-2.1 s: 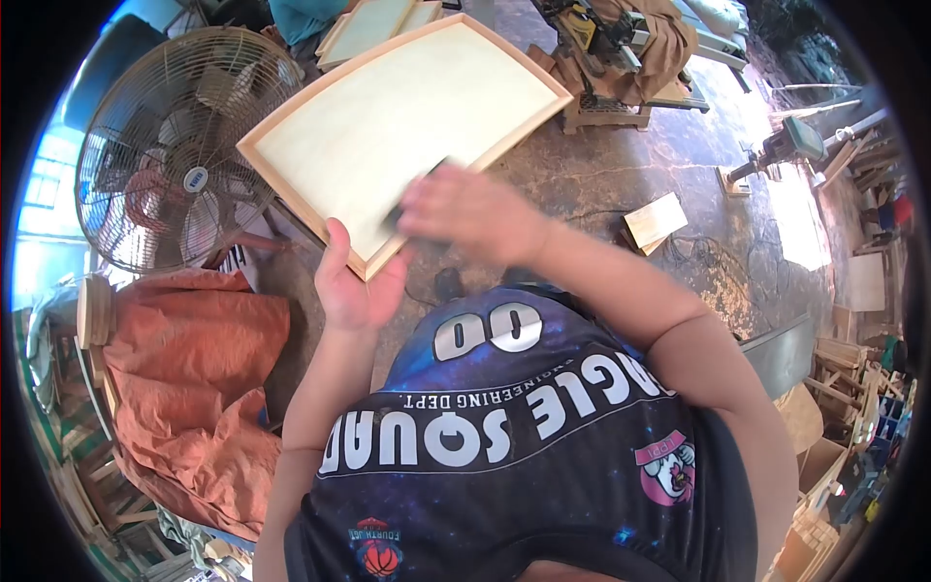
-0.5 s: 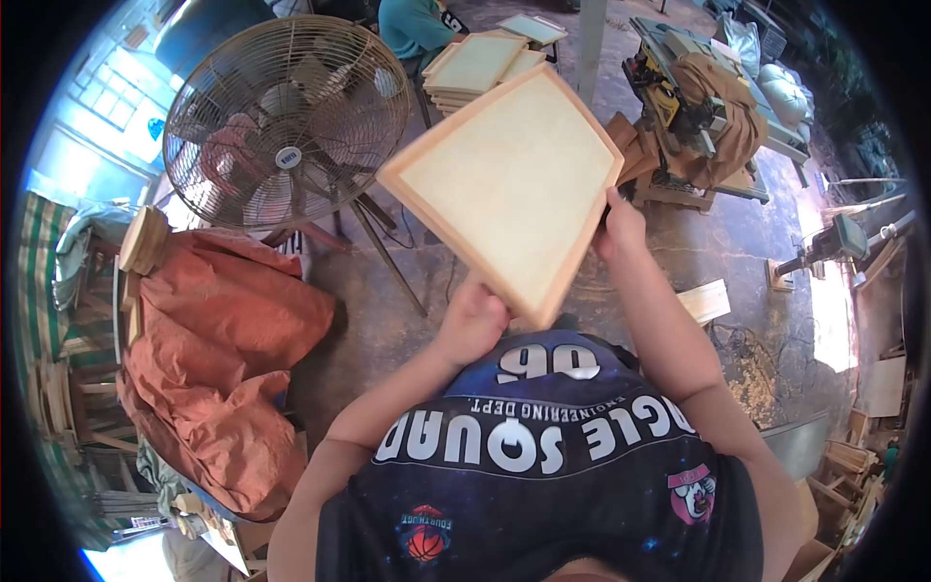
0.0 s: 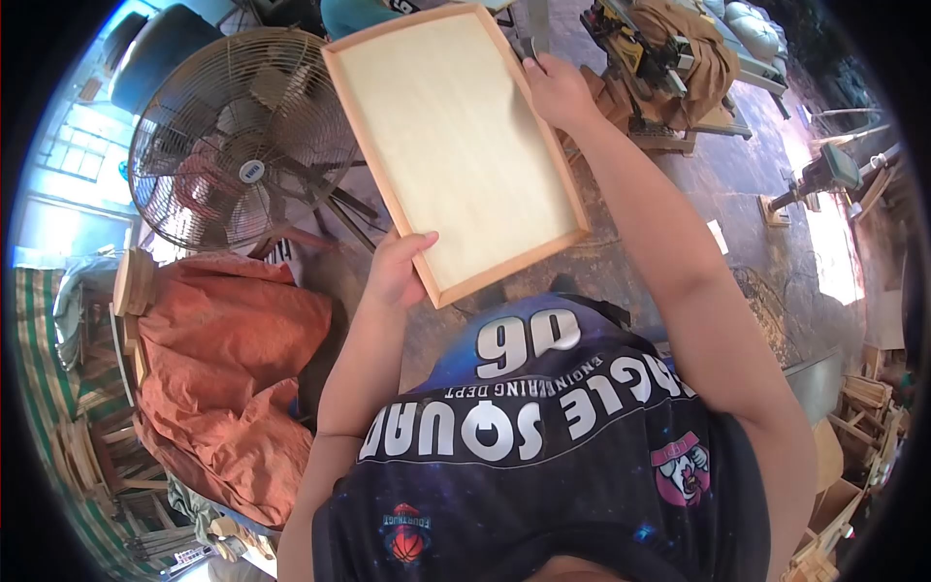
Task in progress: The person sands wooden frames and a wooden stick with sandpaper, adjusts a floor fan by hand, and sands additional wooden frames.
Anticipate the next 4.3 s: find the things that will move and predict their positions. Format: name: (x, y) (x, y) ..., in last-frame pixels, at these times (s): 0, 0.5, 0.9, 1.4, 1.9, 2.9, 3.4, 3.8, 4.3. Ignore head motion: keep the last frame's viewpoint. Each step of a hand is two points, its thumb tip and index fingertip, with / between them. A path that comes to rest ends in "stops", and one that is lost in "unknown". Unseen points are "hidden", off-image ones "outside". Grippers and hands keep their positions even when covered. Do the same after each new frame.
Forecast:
wooden framed tray with pale panel: (454, 153) (421, 118) (399, 106) (433, 98) (473, 115) (439, 154) (428, 151) (427, 162) (403, 150)
dark sandpaper piece: (529, 55) (489, 219) (489, 193) (533, 216) (465, 188) (445, 23) (387, 129) (414, 91) (444, 39)
left hand: (432, 239)/(436, 203) (439, 200)/(442, 167) (416, 193)/(416, 154) (408, 186)/(415, 156) (452, 170)/(483, 161) (471, 185)/(543, 195) (451, 196)/(526, 208) (446, 207)/(519, 211) (434, 178)/(514, 185)
right hand: (528, 67)/(524, 57) (532, 233)/(498, 209) (529, 217)/(490, 199) (573, 253)/(547, 225) (477, 226)/(474, 173) (464, 59)/(438, 34) (422, 149)/(384, 139) (452, 96)/(430, 76) (450, 85)/(429, 61)

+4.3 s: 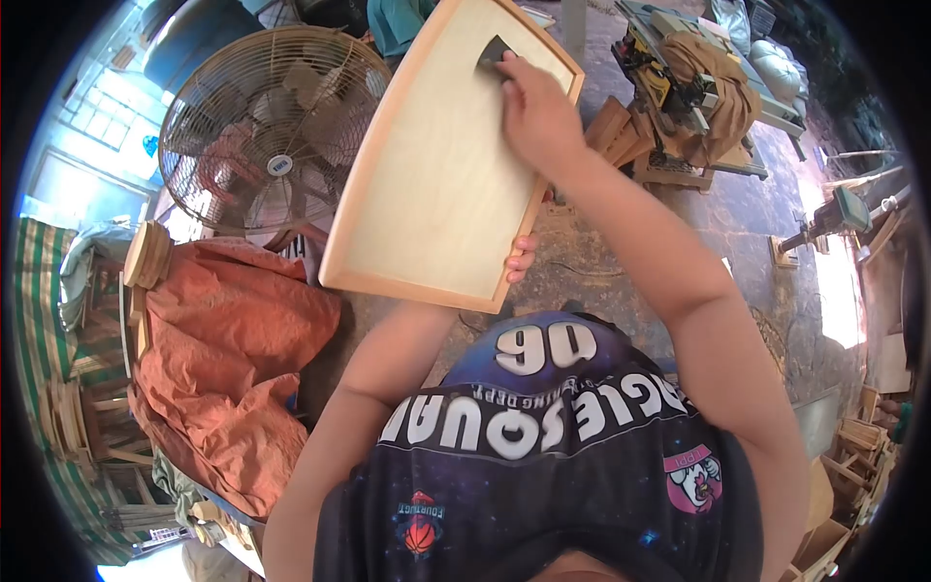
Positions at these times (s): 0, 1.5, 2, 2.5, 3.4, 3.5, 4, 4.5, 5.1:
wooden framed tray with pale panel: (444, 160) (363, 181) (406, 197) (419, 210) (418, 203) (418, 198) (412, 203) (425, 208) (435, 202)
dark sandpaper piece: (496, 60) (417, 280) (440, 176) (397, 193) (388, 137) (376, 154) (434, 162) (436, 141) (439, 98)
left hand: (470, 191)/(544, 206) (388, 168)/(468, 147) (445, 205)/(508, 213) (458, 221)/(512, 229) (455, 227)/(512, 230) (459, 228)/(513, 227) (463, 234)/(504, 239) (465, 232)/(518, 237) (472, 227)/(535, 225)
right hand: (497, 104)/(479, 79) (448, 285)/(427, 258) (464, 165)/(436, 150) (426, 217)/(384, 190) (414, 146)/(389, 116) (397, 177)/(383, 133) (434, 163)/(422, 147) (434, 158)/(444, 117) (473, 123)/(446, 82)

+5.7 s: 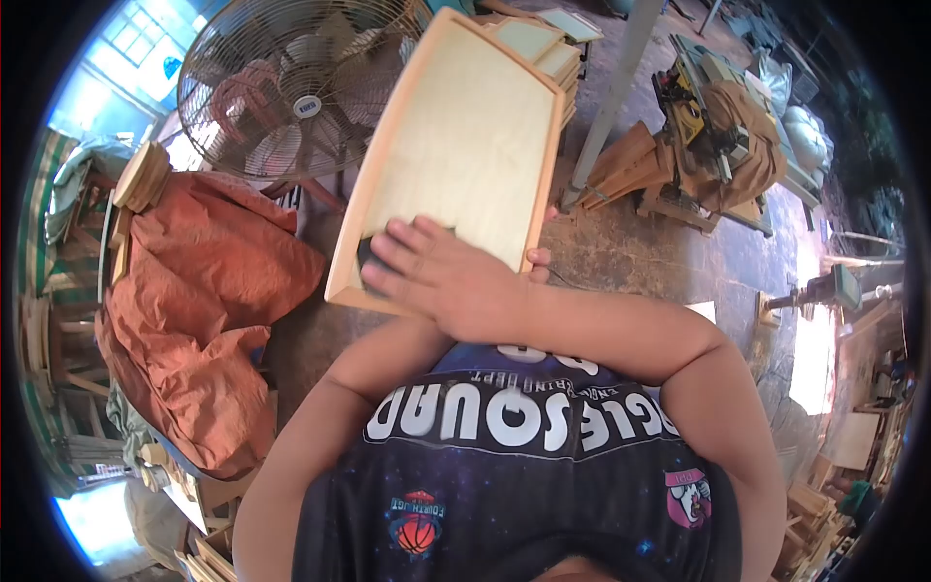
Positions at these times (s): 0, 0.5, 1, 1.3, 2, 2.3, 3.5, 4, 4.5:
wooden framed tray with pale panel: (454, 167) (461, 160) (433, 153) (440, 155) (515, 243) (514, 243) (519, 240) (535, 233) (521, 233)
dark sandpaper piece: (381, 256) (397, 248) (424, 225) (488, 125) (477, 140) (499, 153) (564, 162) (614, 165) (606, 162)
left hand: (480, 208)/(536, 213) (494, 208)/(556, 228) (468, 195)/(522, 190) (461, 189)/(531, 194) (443, 199)/(518, 204) (463, 262)/(488, 233) (469, 309)/(478, 261) (482, 304)/(491, 255) (475, 307)/(486, 257)
right hand: (436, 221)/(398, 197) (447, 198)/(411, 182) (469, 216)/(445, 178) (520, 170)/(493, 123) (507, 149)/(481, 129) (521, 167)/(498, 142) (584, 179)/(575, 156) (613, 178)/(605, 158) (615, 182)/(612, 158)

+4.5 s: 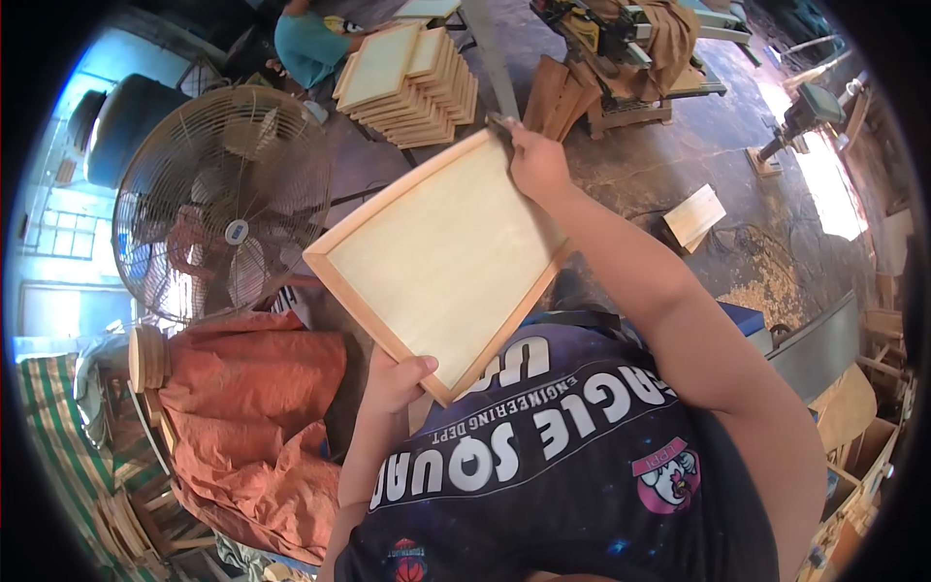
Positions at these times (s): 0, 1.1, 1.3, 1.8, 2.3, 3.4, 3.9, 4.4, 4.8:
wooden framed tray with pale panel: (441, 265) (446, 267) (442, 274) (444, 272) (453, 256) (442, 277) (368, 264) (341, 243) (356, 238)
dark sandpaper piece: (502, 131) (495, 145) (491, 150) (481, 159) (333, 281) (381, 336) (401, 351) (409, 325) (434, 186)
left hand: (430, 360)/(424, 303) (428, 358)/(424, 301) (427, 362)/(424, 304) (424, 358)/(426, 306) (427, 352)/(426, 302) (415, 360)/(407, 313) (336, 319)/(341, 299) (324, 329)/(322, 294) (331, 345)/(326, 303)
right hand: (521, 145)/(507, 123) (506, 153)/(495, 134) (508, 155)/(491, 133) (497, 167)/(485, 146) (383, 287)/(327, 271) (416, 330)/(368, 346) (445, 348)/(392, 358) (467, 327)/(402, 334) (463, 211)/(423, 203)

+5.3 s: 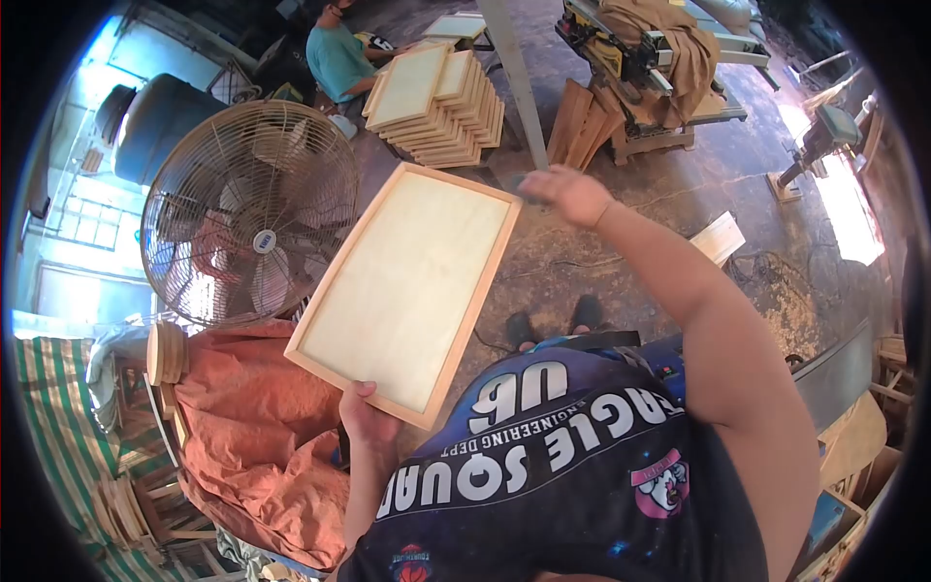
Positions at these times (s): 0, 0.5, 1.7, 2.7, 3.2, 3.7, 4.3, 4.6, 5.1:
wooden framed tray with pale panel: (407, 288) (449, 227) (469, 234) (460, 239) (445, 232) (438, 249) (425, 285) (447, 295) (446, 331)
dark sandpaper piece: (529, 191) (575, 145) (478, 108) (372, 147) (456, 107) (465, 167) (516, 218) (521, 279) (519, 341)
left hand: (368, 385)/(370, 347) (436, 346)/(425, 311) (459, 320)/(461, 282) (458, 322)/(460, 289) (448, 325)/(451, 291) (425, 328)/(427, 291) (350, 312)/(367, 283) (366, 317)/(382, 294) (389, 335)/(413, 317)
right hand: (557, 199)/(526, 182) (573, 153)/(563, 152) (498, 120)/(481, 91) (382, 167)/(356, 136) (462, 122)/(457, 93) (492, 171)/(462, 153) (534, 200)/(509, 212) (546, 271)/(526, 274) (540, 325)/(514, 337)

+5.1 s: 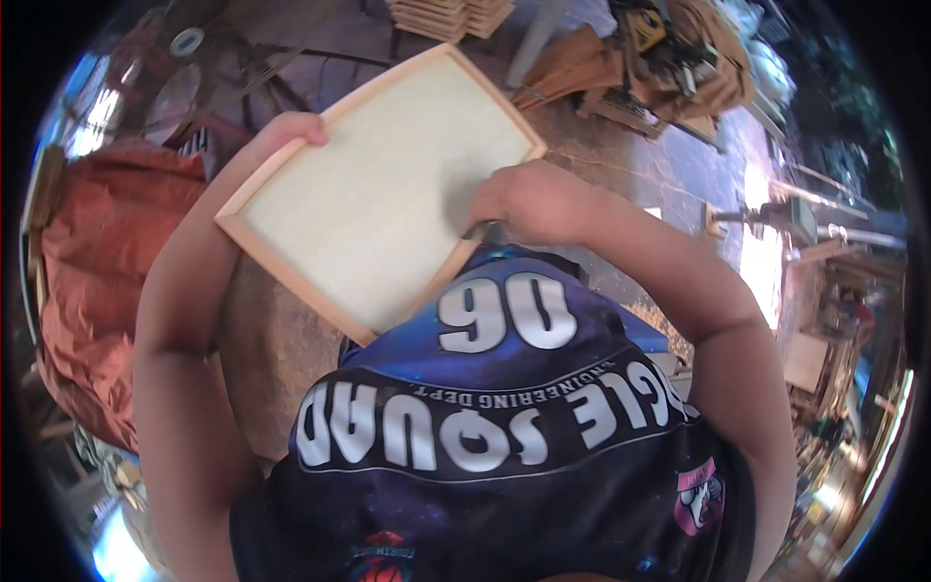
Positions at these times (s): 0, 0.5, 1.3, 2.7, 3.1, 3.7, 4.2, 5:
wooden framed tray with pale panel: (381, 189) (343, 177) outside outside outside outside (517, 33) outside
dark sandpaper piece: (483, 230) (446, 186) (453, 112) outside (562, 9) (597, 27) (616, 39) (642, 11)
left hand: (312, 171)/(343, 160) (277, 142)/(334, 129) (343, 65)/(340, 21) (514, 84)/(499, 82) (514, 50)/(501, 40) (486, 57)/(489, 25) (471, 97)/(467, 78) outside/(453, 9)
right hand: (515, 221)/(478, 222) (475, 178)/(444, 185) (488, 139)/(455, 123) outside outside outside (625, 24)/(611, 23) (650, 2)/outside

